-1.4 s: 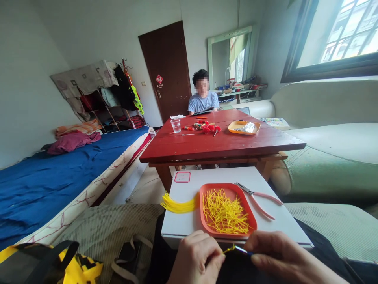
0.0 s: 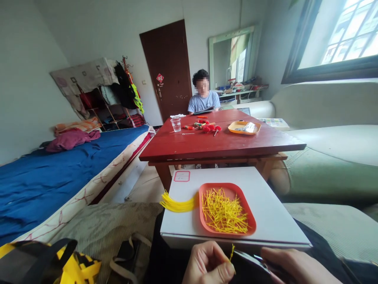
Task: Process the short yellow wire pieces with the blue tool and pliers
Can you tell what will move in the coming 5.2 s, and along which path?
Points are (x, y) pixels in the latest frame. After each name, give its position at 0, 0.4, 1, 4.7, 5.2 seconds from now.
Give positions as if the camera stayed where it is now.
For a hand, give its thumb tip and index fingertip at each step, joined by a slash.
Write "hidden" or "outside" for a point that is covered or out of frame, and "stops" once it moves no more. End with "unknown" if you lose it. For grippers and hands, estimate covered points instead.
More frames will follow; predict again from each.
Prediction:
pink-handled pliers: hidden hidden (287, 198) (254, 195) (254, 195)
short yellow wire piece: (232, 254) (226, 247) (220, 238) hidden hidden

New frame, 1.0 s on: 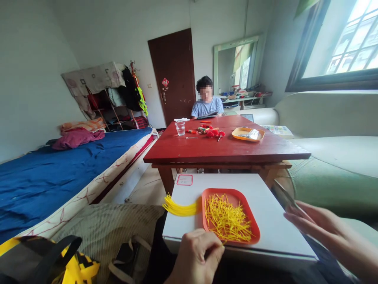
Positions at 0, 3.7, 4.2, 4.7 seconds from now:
pink-handled pliers: (294, 207) (260, 201) stops
left hand: (221, 242)/(225, 257) (240, 271)/(239, 276) outside outside
right hand: (282, 215)/(276, 220) (242, 260)/(241, 266) outside outside/(244, 277)

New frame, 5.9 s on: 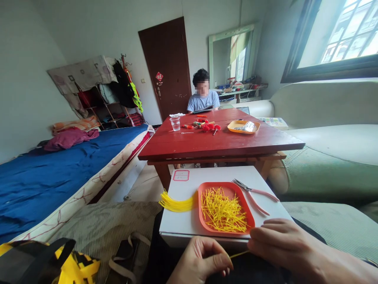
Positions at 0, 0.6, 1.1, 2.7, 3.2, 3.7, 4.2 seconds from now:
small blue tool: hidden (262, 264) (250, 237) hidden (227, 239) (228, 243) (227, 245)
short yellow wire piece: (238, 254) (231, 241) (234, 252) (220, 239) (217, 229) (220, 239) (220, 241)
left hand: (235, 258)/(233, 272) (226, 243)/(225, 255) (227, 256)/(234, 259) (223, 242)/(221, 251) (215, 229)/(216, 243) (219, 243)/(215, 249) (217, 245)/(214, 249)
right hand: (271, 255)/(257, 264) (250, 251)/(259, 268) (239, 266)/(243, 266) (243, 257)/(219, 250) (233, 244)/(222, 234) (230, 251)/(224, 251) (234, 256)/(227, 254)

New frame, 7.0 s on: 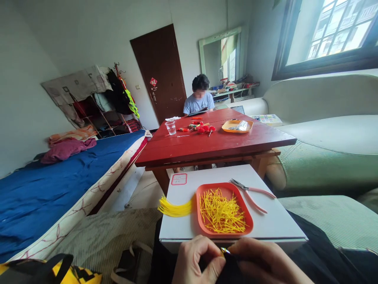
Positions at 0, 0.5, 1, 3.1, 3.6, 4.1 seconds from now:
pink-handled pliers: (251, 193) (251, 193) (250, 194) hidden hidden (263, 200)
short yellow wire piece: (223, 252) (226, 252) (217, 244) hidden hidden hidden
left hand: (224, 257)/(222, 267) (223, 256)/(225, 264) (222, 252)/(213, 264) unknown

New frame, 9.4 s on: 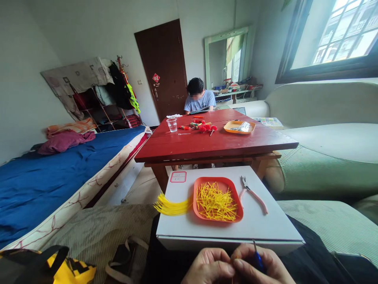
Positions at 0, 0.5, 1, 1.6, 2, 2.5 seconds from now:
small blue tool: hidden hidden hidden hidden (263, 259) (248, 248)
short yellow wire piece: hidden (237, 261) (238, 273) (241, 264) (232, 251) (234, 266)
left hand: (236, 268)/(229, 265) (234, 272)/(233, 275) (230, 283)/(232, 283) (234, 263)/(238, 279) (229, 252)/(227, 260) (231, 268)/(236, 267)

